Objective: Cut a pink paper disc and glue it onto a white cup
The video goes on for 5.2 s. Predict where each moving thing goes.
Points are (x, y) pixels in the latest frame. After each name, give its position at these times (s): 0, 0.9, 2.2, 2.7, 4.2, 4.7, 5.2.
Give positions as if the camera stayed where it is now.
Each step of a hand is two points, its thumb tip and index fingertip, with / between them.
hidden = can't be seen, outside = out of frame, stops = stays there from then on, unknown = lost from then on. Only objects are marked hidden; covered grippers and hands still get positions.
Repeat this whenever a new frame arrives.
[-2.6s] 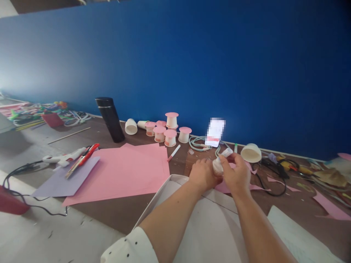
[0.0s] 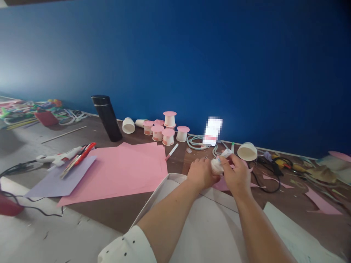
right hand: (222, 156)/(221, 154) (222, 156)/(223, 155) (220, 155)/(221, 154) (229, 154)/(228, 156) (226, 159)/(223, 154) (221, 160)/(219, 156) (229, 158)/(225, 153)

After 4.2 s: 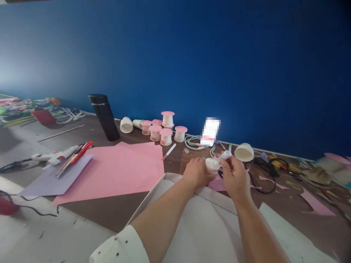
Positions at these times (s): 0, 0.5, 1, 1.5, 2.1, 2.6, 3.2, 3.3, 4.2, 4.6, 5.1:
white glue stick: (224, 156) (220, 157) (226, 156) (221, 156) (229, 158) (225, 160) (231, 159) (240, 158) (228, 153) (219, 151) (227, 153)
right hand: (222, 159)/(220, 154) (218, 160)/(215, 156) (225, 158)/(222, 154) (220, 159)/(218, 154) (224, 160)/(225, 159) (220, 162)/(223, 161) (225, 157)/(228, 160) (233, 155)/(236, 158) (225, 152)/(224, 149) (217, 152)/(216, 146) (228, 150)/(223, 149)

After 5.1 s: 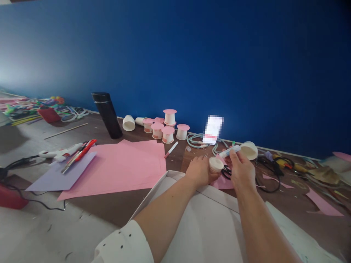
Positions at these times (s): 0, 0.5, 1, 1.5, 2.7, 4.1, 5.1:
white glue stick: (230, 151) (219, 148) (232, 151) (234, 155) (221, 150) (231, 154) (230, 156)
right hand: (231, 148)/(226, 147) (215, 151)/(217, 145) (231, 147)/(230, 149) (235, 149)/(233, 152) (215, 148)/(219, 148) (224, 154)/(226, 152) (224, 155)/(223, 153)

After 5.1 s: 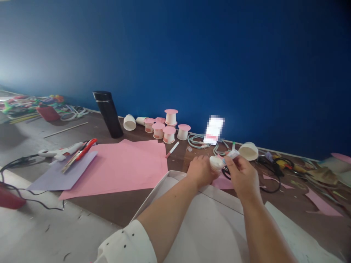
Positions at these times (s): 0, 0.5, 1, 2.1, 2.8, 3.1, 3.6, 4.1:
white glue stick: (231, 156) (225, 156) (224, 156) (251, 159) (242, 175) (241, 175) (239, 175) (243, 178)
left hand: (219, 172)/(210, 163) (217, 173)/(209, 163) (217, 173)/(209, 163) (220, 174)/(210, 163) (213, 168)/(204, 161) (214, 169)/(204, 161) stops
right hand: (225, 156)/(224, 153) (220, 157)/(219, 154) (220, 157)/(219, 153) (250, 155)/(244, 155) (237, 167)/(238, 172) (236, 168)/(236, 172) (238, 168)/(238, 173) (243, 165)/(244, 163)

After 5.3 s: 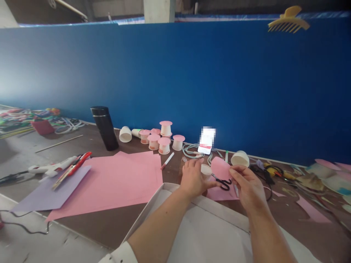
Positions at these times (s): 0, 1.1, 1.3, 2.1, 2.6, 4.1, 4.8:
white paper cup: (206, 172) (202, 180) stops
pink paper disc: (220, 168) (214, 161) (216, 167) (206, 169) stops
left hand: (220, 181)/(205, 159) (206, 162)/(204, 166) (208, 165)/(204, 170) (198, 166)/(196, 170) stops
right hand: (230, 168)/(232, 168) (224, 166)/(226, 158) (226, 162)/(226, 159) (212, 163)/(215, 162) (211, 165)/(213, 164) (209, 166)/(211, 166) (208, 166)/(210, 167)

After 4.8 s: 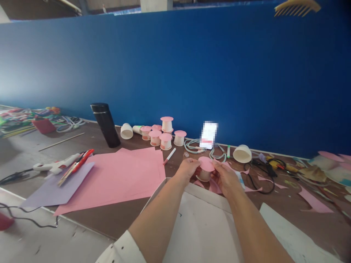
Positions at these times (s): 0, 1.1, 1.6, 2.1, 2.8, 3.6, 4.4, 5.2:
left hand: (201, 161)/(199, 164) (206, 165)/(200, 164) (205, 165)/(200, 164) (204, 166)/(200, 164) (204, 166)/(202, 156) (206, 164)/(205, 157) stops
right hand: (211, 160)/(212, 162) (211, 162)/(213, 164) (217, 158)/(218, 154) (204, 160)/(205, 149) (204, 160)/(206, 150) (209, 164)/(210, 153) (208, 164)/(210, 154) (214, 162)/(215, 154)

